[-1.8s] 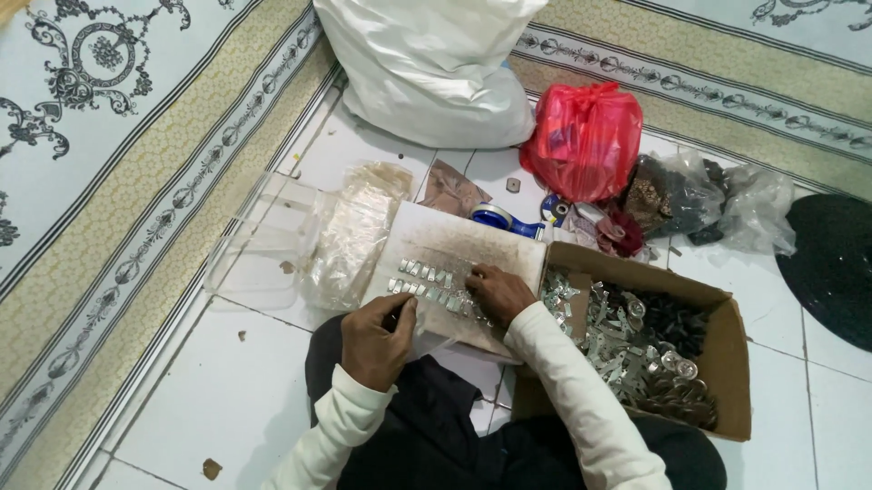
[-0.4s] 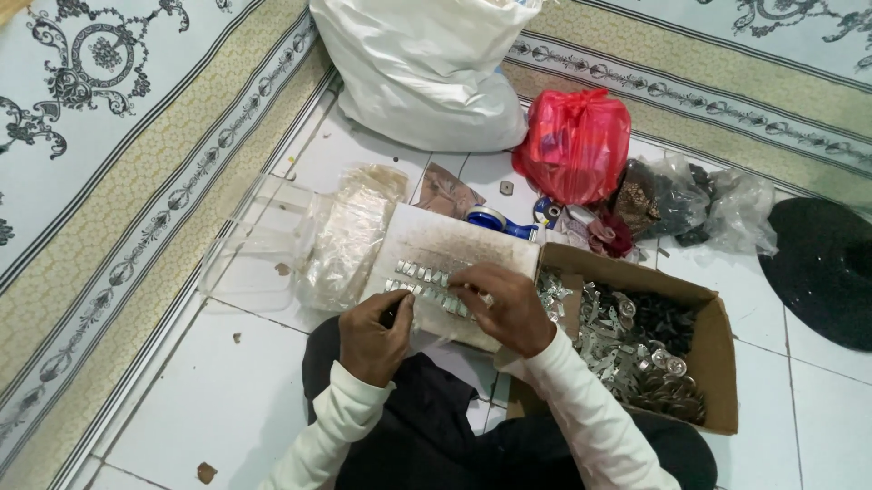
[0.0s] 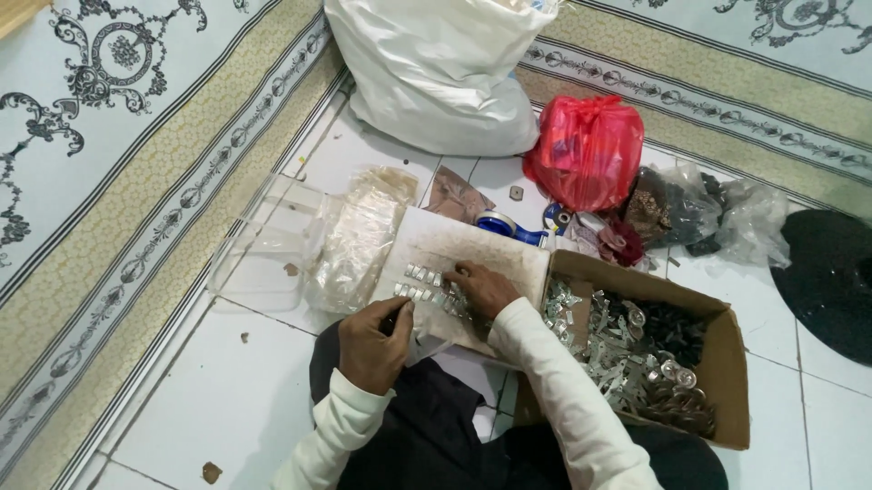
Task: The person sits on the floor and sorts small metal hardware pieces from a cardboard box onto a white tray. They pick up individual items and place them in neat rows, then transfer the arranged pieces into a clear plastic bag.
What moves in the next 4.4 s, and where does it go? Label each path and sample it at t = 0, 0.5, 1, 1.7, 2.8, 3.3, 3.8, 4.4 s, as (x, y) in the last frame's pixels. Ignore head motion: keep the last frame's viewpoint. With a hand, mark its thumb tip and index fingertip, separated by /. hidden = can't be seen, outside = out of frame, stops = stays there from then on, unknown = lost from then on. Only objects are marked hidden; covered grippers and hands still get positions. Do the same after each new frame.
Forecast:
left hand: (409, 301)/(411, 298) (405, 304)/(408, 301) (407, 306)/(410, 304) (413, 302)/(417, 299) (404, 303)/(407, 300) (388, 305)/(392, 302) (396, 305)/(399, 302) (397, 304)/(400, 300)
right hand: (467, 289)/(446, 277) (466, 294)/(452, 284) (467, 294)/(469, 293) (487, 267)/(482, 264) (452, 277)/(436, 269) (439, 283)/(432, 278) (441, 283)/(437, 277) (440, 284)/(440, 282)

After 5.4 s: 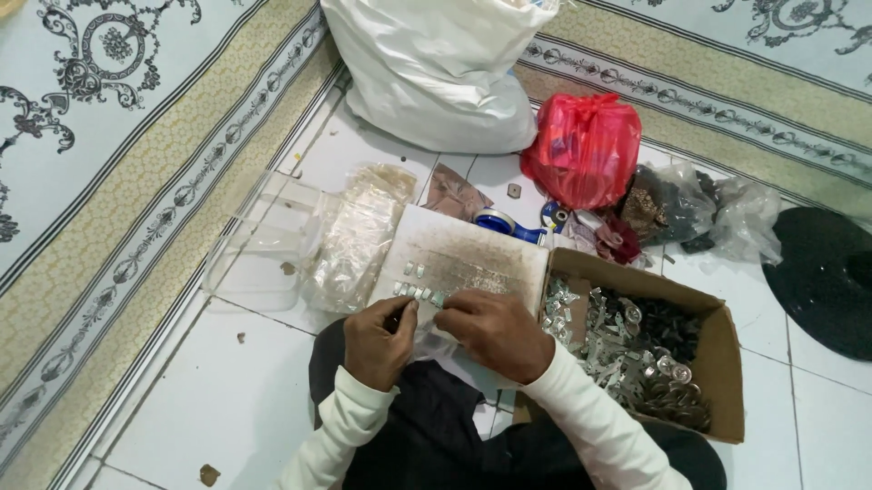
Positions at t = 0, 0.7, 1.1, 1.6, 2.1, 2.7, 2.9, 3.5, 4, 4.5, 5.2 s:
small clear plastic bag: (431, 342) (406, 343) (400, 344) (411, 347) (420, 346) (439, 351) (445, 351) (450, 356) (452, 356) (466, 357) (462, 361)
left hand: (413, 301)/(417, 298) (385, 314)/(386, 306) (379, 316)/(380, 308) (390, 314)/(392, 308) (406, 307)/(410, 306) (422, 313)/(426, 309) (427, 314)/(431, 312) (432, 325)/(434, 317) (435, 326)/(436, 316) (453, 322)/(455, 318) (443, 326)/(449, 323)
right hand: (442, 318)/(436, 323) (425, 278)/(400, 265) (432, 280)/(425, 274) (447, 281)/(441, 262) (430, 336)/(423, 333) (509, 327)/(493, 319) (506, 329)/(492, 323) (508, 332)/(497, 324) (505, 329)/(505, 324) (492, 353)/(499, 331) (507, 331)/(492, 319)

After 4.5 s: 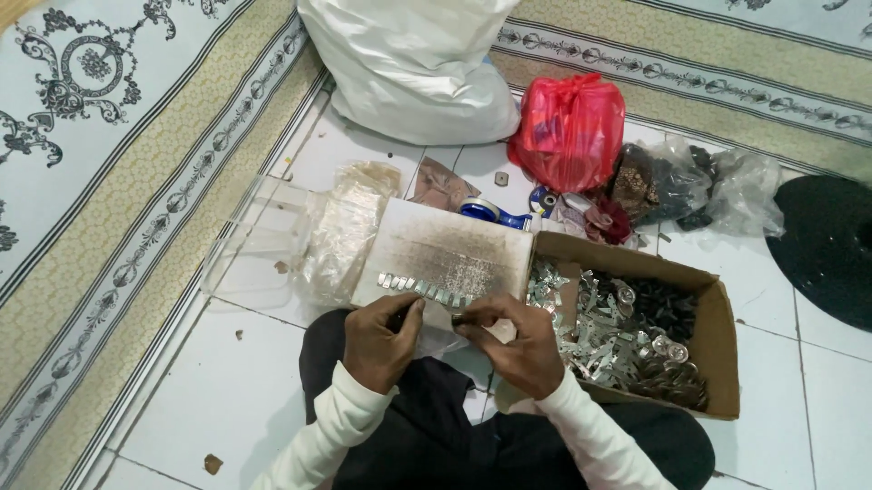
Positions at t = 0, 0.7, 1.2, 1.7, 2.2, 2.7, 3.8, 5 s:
left hand: (421, 300)/(424, 297) (413, 305)/(419, 302) (413, 307)/(418, 303) (418, 308)/(423, 302) (408, 308)/(413, 304) (407, 308)/(410, 304) (406, 308)/(411, 302) (399, 308)/(404, 305)
right hand: (457, 327)/(460, 305) (495, 314)/(480, 303) (491, 303)/(492, 302) (461, 327)/(446, 327) (480, 290)/(467, 288) (469, 307)/(466, 305) (482, 299)/(479, 289) (449, 304)/(445, 284)

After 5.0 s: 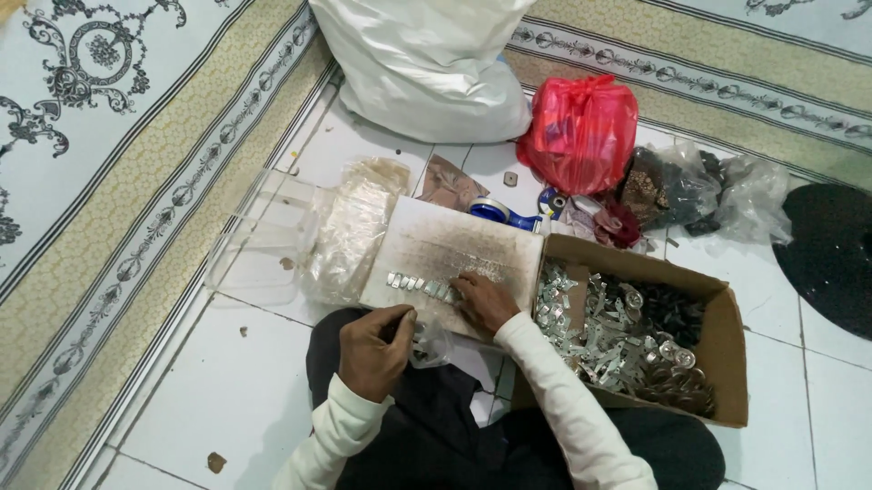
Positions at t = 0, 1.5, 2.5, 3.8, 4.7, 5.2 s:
small clear plastic bag: (431, 344) (432, 344) (420, 342) (419, 340) (400, 348) (401, 346)
left hand: (410, 311)/(415, 307) (416, 307)/(420, 304) (402, 310)/(405, 304) (401, 309)/(406, 303) (386, 317)/(389, 310) (387, 315)/(390, 310)
right hand: (455, 304)/(451, 284) (432, 317)/(432, 313) (430, 294)/(439, 288) (433, 294)/(432, 284) (415, 286)/(421, 276) (434, 295)/(409, 279)

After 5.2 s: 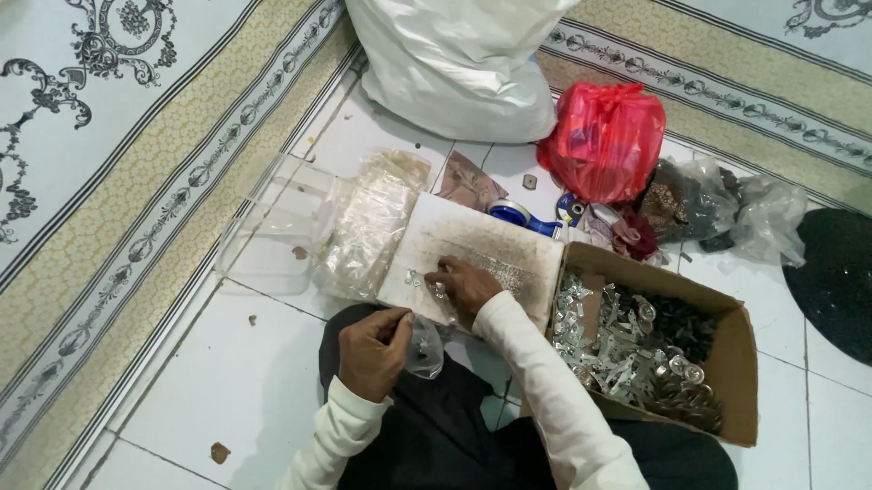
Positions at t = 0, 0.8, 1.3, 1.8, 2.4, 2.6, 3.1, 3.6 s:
small clear plastic bag: (424, 348) (424, 349) (434, 350) (428, 350) (421, 348) (418, 349) (430, 347) (443, 348)
small silver metal piece: (410, 276) (410, 276) (410, 276) (410, 276) (412, 276) (420, 273) (456, 266) hidden
left hand: (411, 316)/(414, 311) (411, 316)/(412, 309) (423, 315)/(424, 310) (421, 317)/(427, 314) (407, 317)/(409, 310) (405, 317)/(406, 310) (416, 314)/(419, 311) (434, 314)/(436, 311)
right hand: (449, 295)/(425, 277) (451, 288)/(455, 284) (449, 350)/(449, 347) (427, 351)/(433, 336) (403, 277)/(420, 270) (413, 276)/(419, 269) (445, 269)/(454, 262) (437, 349)/(450, 331)

